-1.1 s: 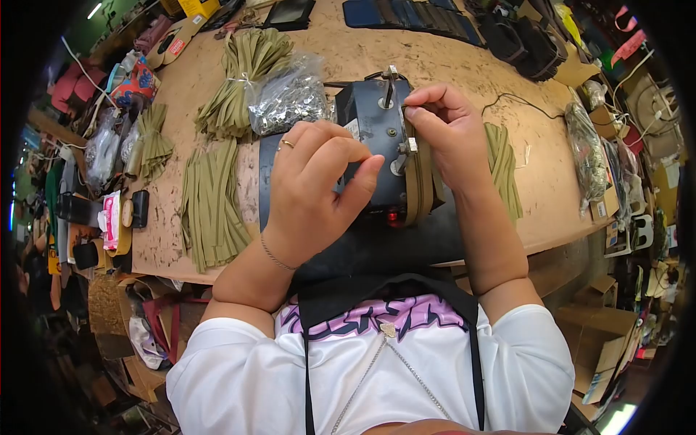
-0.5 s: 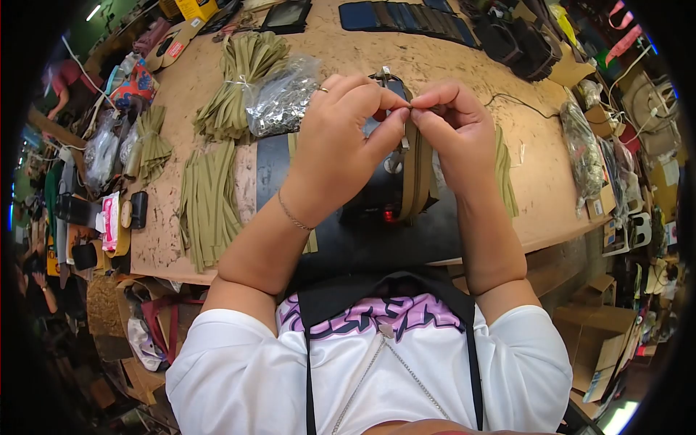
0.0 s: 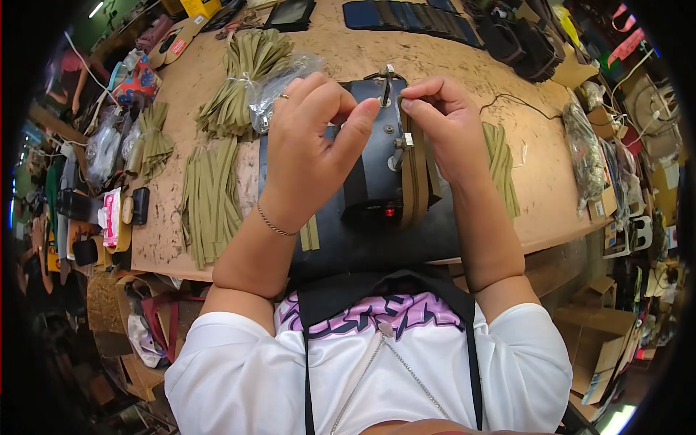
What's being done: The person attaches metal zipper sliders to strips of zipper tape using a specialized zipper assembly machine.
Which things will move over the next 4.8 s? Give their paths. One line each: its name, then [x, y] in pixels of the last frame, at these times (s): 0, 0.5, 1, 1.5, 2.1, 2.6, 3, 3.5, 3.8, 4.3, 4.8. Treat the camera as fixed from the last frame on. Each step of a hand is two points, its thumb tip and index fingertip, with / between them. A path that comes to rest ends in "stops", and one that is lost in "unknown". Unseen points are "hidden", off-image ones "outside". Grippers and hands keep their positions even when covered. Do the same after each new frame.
olive zipper tape strip: [414, 174] [424, 175] [458, 203] hidden hidden hidden hidden hidden hidden hidden hidden
olive zipper tape strip: [309, 231] [309, 231] [309, 231] [280, 186] [404, 228] [405, 236] [399, 248] [399, 254] [406, 240] [404, 238] [396, 236]
left hand: [370, 111]/[348, 121] [410, 129]/[411, 122] [389, 141]/[376, 138] [285, 155]/[279, 150] [388, 234]/[384, 220] [390, 223]/[390, 208] [399, 218]/[401, 213] [410, 228]/[406, 230] [416, 232]/[414, 223] [404, 218]/[397, 215] [400, 212]/[397, 211]
right hand: [407, 105]/[406, 95] [444, 121]/[447, 107] [455, 197]/[458, 175] [503, 149]/[512, 142] [405, 226]/[411, 175] [409, 233]/[408, 190] [421, 212]/[420, 203] [423, 230]/[421, 228] [434, 222]/[433, 207] [418, 212]/[419, 202] [419, 204]/[422, 201]

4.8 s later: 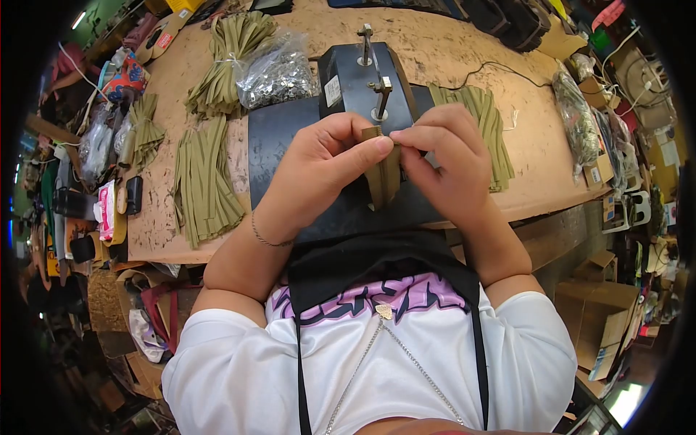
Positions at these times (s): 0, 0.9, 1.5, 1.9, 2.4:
olive zipper tape strip: [382, 174] [384, 173] [355, 125] [370, 131] [374, 126]
left hand: [383, 147]/[380, 148] [383, 150]/[385, 128] [346, 71]/[348, 59] [363, 65]/[364, 54] [369, 82]/[372, 69]
right hand: [404, 144]/[404, 136] [400, 143]/[400, 142] [394, 134]/[398, 139] [394, 133]/[401, 142] [401, 100]/[407, 86]

